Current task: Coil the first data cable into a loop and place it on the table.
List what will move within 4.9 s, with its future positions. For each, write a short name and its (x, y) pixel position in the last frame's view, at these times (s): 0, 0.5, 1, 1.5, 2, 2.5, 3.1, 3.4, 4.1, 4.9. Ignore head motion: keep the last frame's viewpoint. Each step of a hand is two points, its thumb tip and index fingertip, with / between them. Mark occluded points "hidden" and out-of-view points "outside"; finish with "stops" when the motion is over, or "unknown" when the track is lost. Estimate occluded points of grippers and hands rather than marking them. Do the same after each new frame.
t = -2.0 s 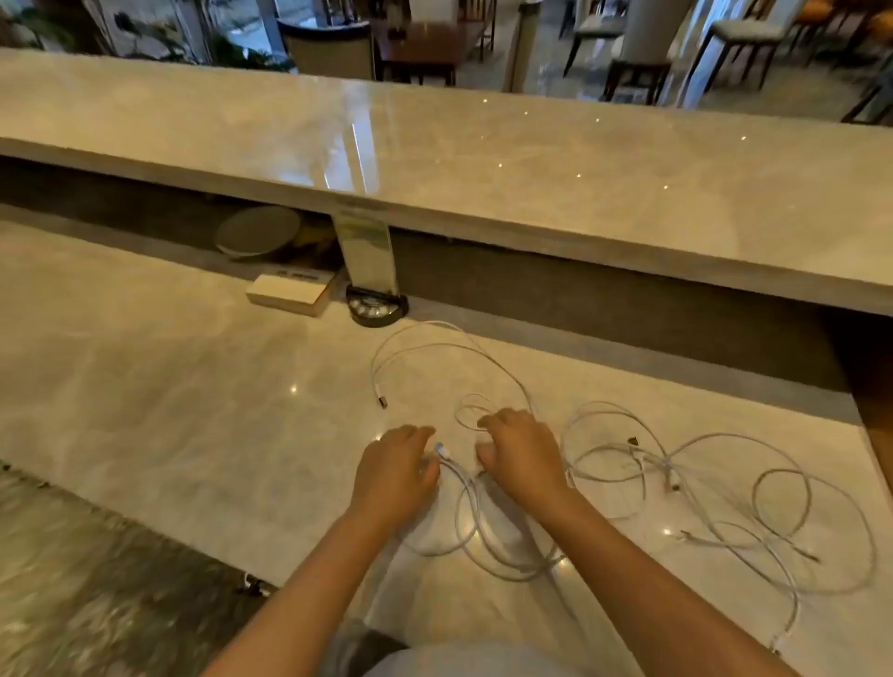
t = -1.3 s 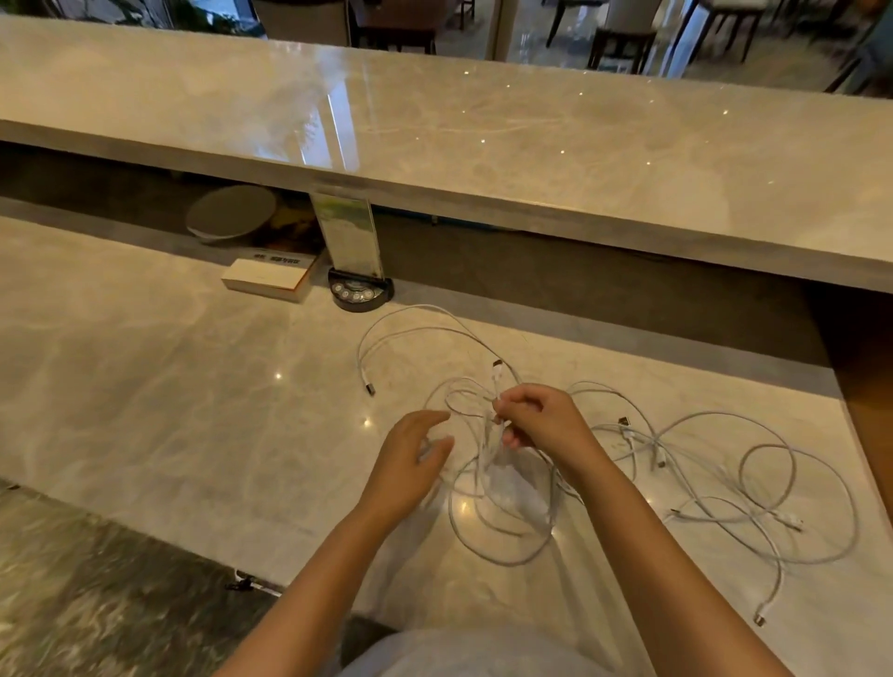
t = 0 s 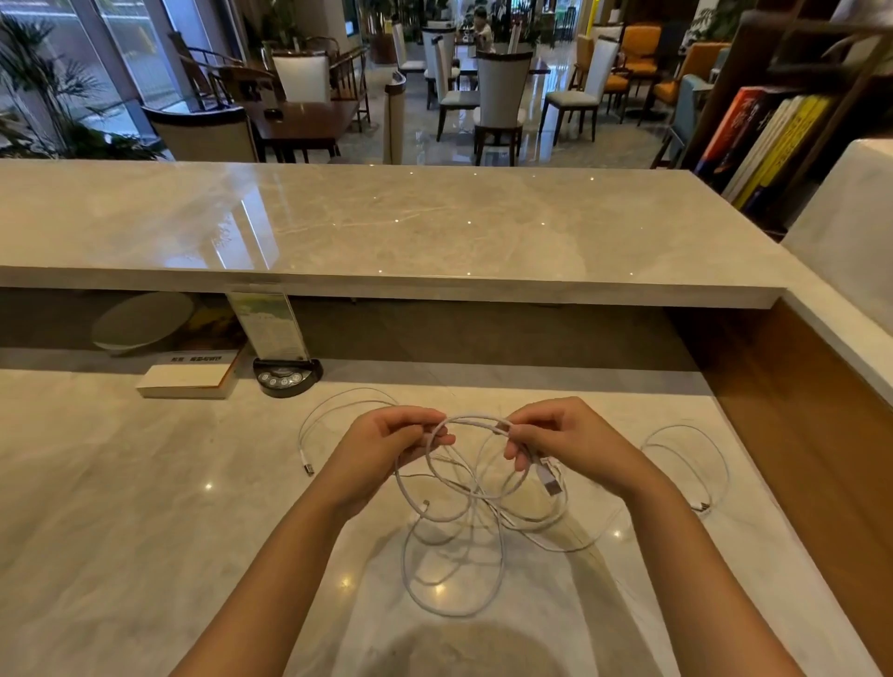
white USB data cable: (467, 468) (505, 478) (514, 481) (504, 481) (488, 460) (493, 455) (505, 440) (500, 433) (412, 413) (501, 338)
left hand: (418, 426)/(445, 419) (494, 433)/(504, 418) (499, 434)/(517, 437) (483, 440)/(507, 448) (466, 418)/(480, 423) (460, 402)/(484, 420) (473, 419)/(498, 417) (490, 403)/(514, 413) (348, 319)/(362, 317) (401, 355)/(419, 350)
right hand: (509, 429)/(495, 438) (511, 423)/(498, 428) (533, 433)/(522, 436) (516, 414)/(504, 416) (508, 429)/(504, 378) (542, 393)/(540, 383) (555, 390)/(554, 381) (541, 374)/(542, 355) (501, 532)/(515, 545) (624, 256)/(590, 276)

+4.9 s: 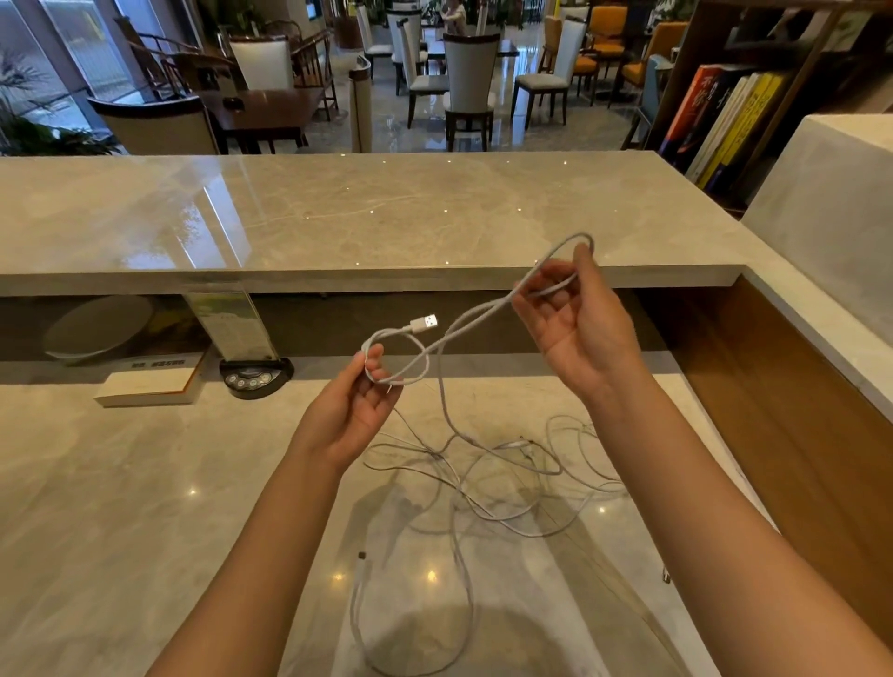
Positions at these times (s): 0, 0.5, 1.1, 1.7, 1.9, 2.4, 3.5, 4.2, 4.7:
white USB data cable: (460, 328) (479, 345) (492, 315) (475, 394) (468, 424) (511, 431) (434, 471) (448, 471) (442, 452)
left hand: (365, 350)/(383, 344) (395, 331)/(414, 325) (385, 305)/(404, 301) (362, 320)/(384, 317) (360, 351)/(371, 347) (384, 383)/(397, 376) (397, 410)/(416, 414) (416, 438)/(439, 452) (430, 432)/(459, 428)
right hand: (581, 239)/(547, 261) (618, 244)/(586, 267) (667, 205)/(636, 184) (555, 356)/(520, 367) (573, 378)/(549, 388) (614, 334)/(573, 343) (460, 501)/(447, 514) (501, 416)/(521, 429) (445, 435)/(432, 419)

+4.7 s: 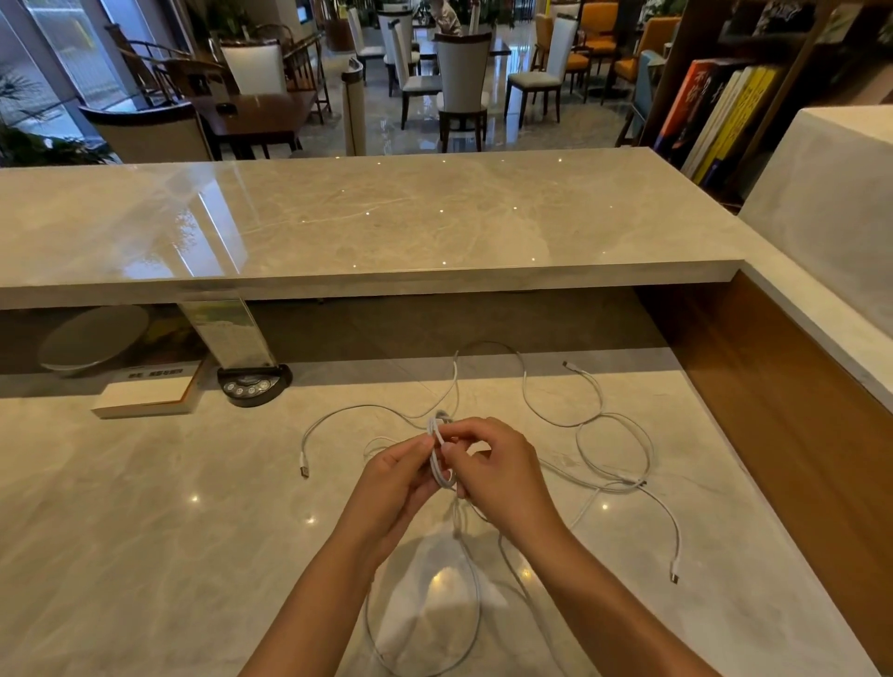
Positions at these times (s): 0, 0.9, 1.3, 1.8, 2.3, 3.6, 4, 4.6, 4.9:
white USB data cable: (444, 458) (424, 451) (451, 466) (442, 460) (447, 456) (424, 423) (461, 437) (476, 439) (471, 446)
left hand: (431, 438)/(460, 433) (387, 412)/(406, 410) (425, 441)/(436, 453) (434, 446)/(459, 441) (438, 441)/(461, 430) (394, 414)/(408, 412) (427, 420)/(438, 425) (443, 424)/(452, 428) (436, 428)/(446, 433)
right hand: (446, 440)/(432, 424) (529, 513)/(519, 523) (522, 425)/(535, 438) (450, 441)/(436, 424) (458, 463)/(437, 415) (551, 463)/(536, 446) (489, 443)/(463, 434) (504, 442)/(489, 448) (498, 480)/(484, 468)

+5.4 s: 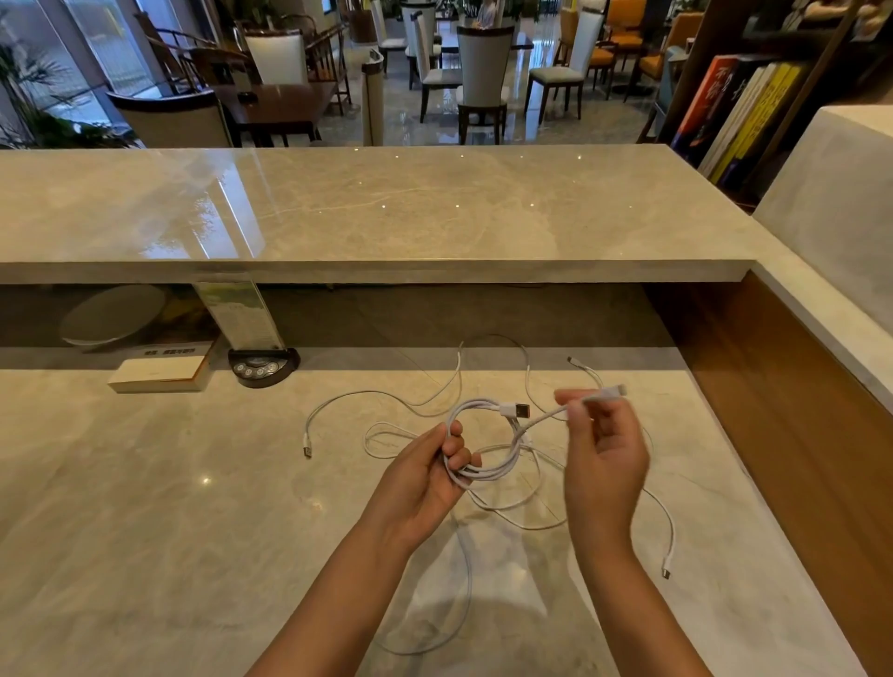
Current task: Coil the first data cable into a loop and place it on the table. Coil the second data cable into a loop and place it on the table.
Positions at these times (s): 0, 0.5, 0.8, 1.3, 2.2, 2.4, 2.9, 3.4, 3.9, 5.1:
white USB data cable: (484, 441) (496, 470) (488, 471) (480, 438) (494, 460) (490, 461) (468, 460) (307, 518) (251, 570) (275, 563)
light grey USB data cable: (465, 551) (465, 551) (465, 551) (465, 551) (465, 551) (465, 551) (465, 551) (465, 551) (465, 551) (463, 487)
left hand: (448, 424)/(461, 427) (469, 427)/(478, 452) (473, 432)/(477, 449) (448, 414)/(484, 426) (459, 437)/(466, 402) (457, 437)/(479, 414) (444, 490)/(456, 465) (298, 561)/(308, 547) (238, 647)/(264, 586) (464, 605)/(468, 581)
right hand: (568, 402)/(569, 399) (544, 445)/(533, 448) (511, 433)/(487, 428) (496, 411)/(496, 400) (510, 426)/(499, 411) (509, 436)/(495, 416) (482, 440)/(471, 424) (344, 495)/(328, 481) (294, 555)/(292, 536) (487, 567)/(479, 550)

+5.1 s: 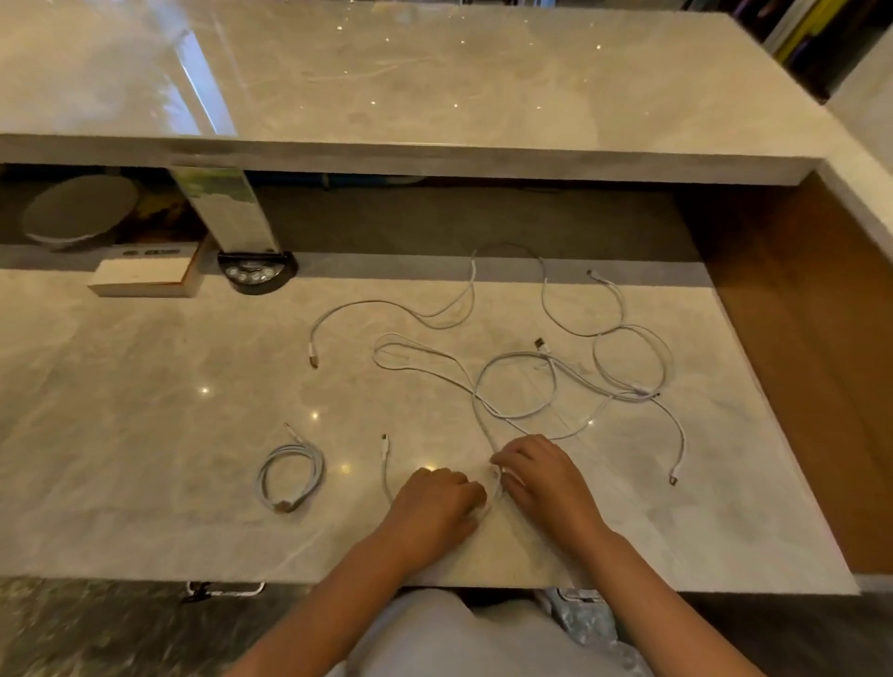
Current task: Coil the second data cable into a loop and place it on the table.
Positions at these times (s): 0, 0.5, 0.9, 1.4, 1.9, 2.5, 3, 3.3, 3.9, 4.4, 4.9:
light grey USB data cable: (488, 398) (537, 380) (527, 378) (595, 209) (567, 291) (530, 338) (512, 351) (482, 317) (501, 378) (528, 391) (527, 379)
left hand: (481, 506)/(483, 485) (433, 327)/(460, 341) (370, 299)/(392, 297) (538, 326)/(543, 277) (578, 329)/(599, 332) (439, 320)/(441, 350) (461, 317)/(500, 309) (430, 271)/(467, 270) (464, 313)/(485, 299) (524, 364)/(547, 363) (489, 340)/(508, 336)
right hand: (503, 473)/(494, 457) (528, 411)/(523, 411) (613, 365)/(599, 364) (612, 238)/(599, 219) (584, 236)/(572, 230) (593, 362)/(565, 369) (570, 340)/(553, 339) (606, 315)/(589, 333) (543, 369)/(548, 379) (519, 300)/(534, 330) (532, 342)/(531, 274)

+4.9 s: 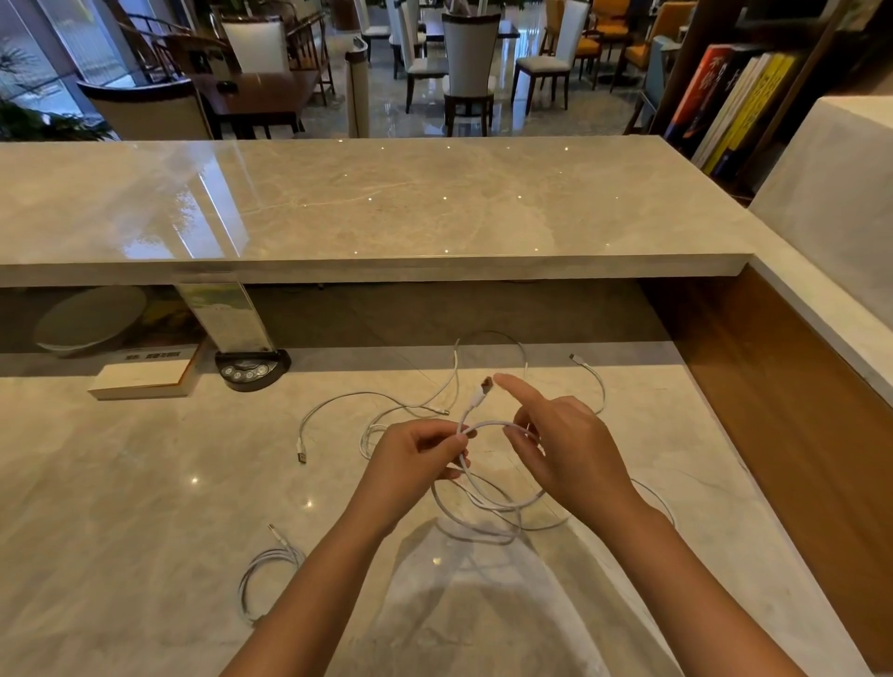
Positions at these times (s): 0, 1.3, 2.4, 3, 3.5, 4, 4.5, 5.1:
light grey USB data cable: (491, 482) (479, 494) (484, 458) (482, 443) (429, 392) (455, 387) (454, 386) (448, 389)
left hand: (462, 436)/(480, 432) (461, 440)/(478, 459) (459, 422)/(480, 410) (464, 407)/(490, 409) (398, 341)/(424, 338) (416, 356)/(443, 366) (440, 367)/(464, 371) (436, 367)/(463, 361)
right hand: (504, 436)/(494, 375) (500, 443)/(483, 426) (515, 396)/(515, 382) (520, 367)/(514, 359) (469, 446)/(454, 459) (512, 364)/(533, 372) (483, 356)/(457, 362) (443, 361)/(453, 316)

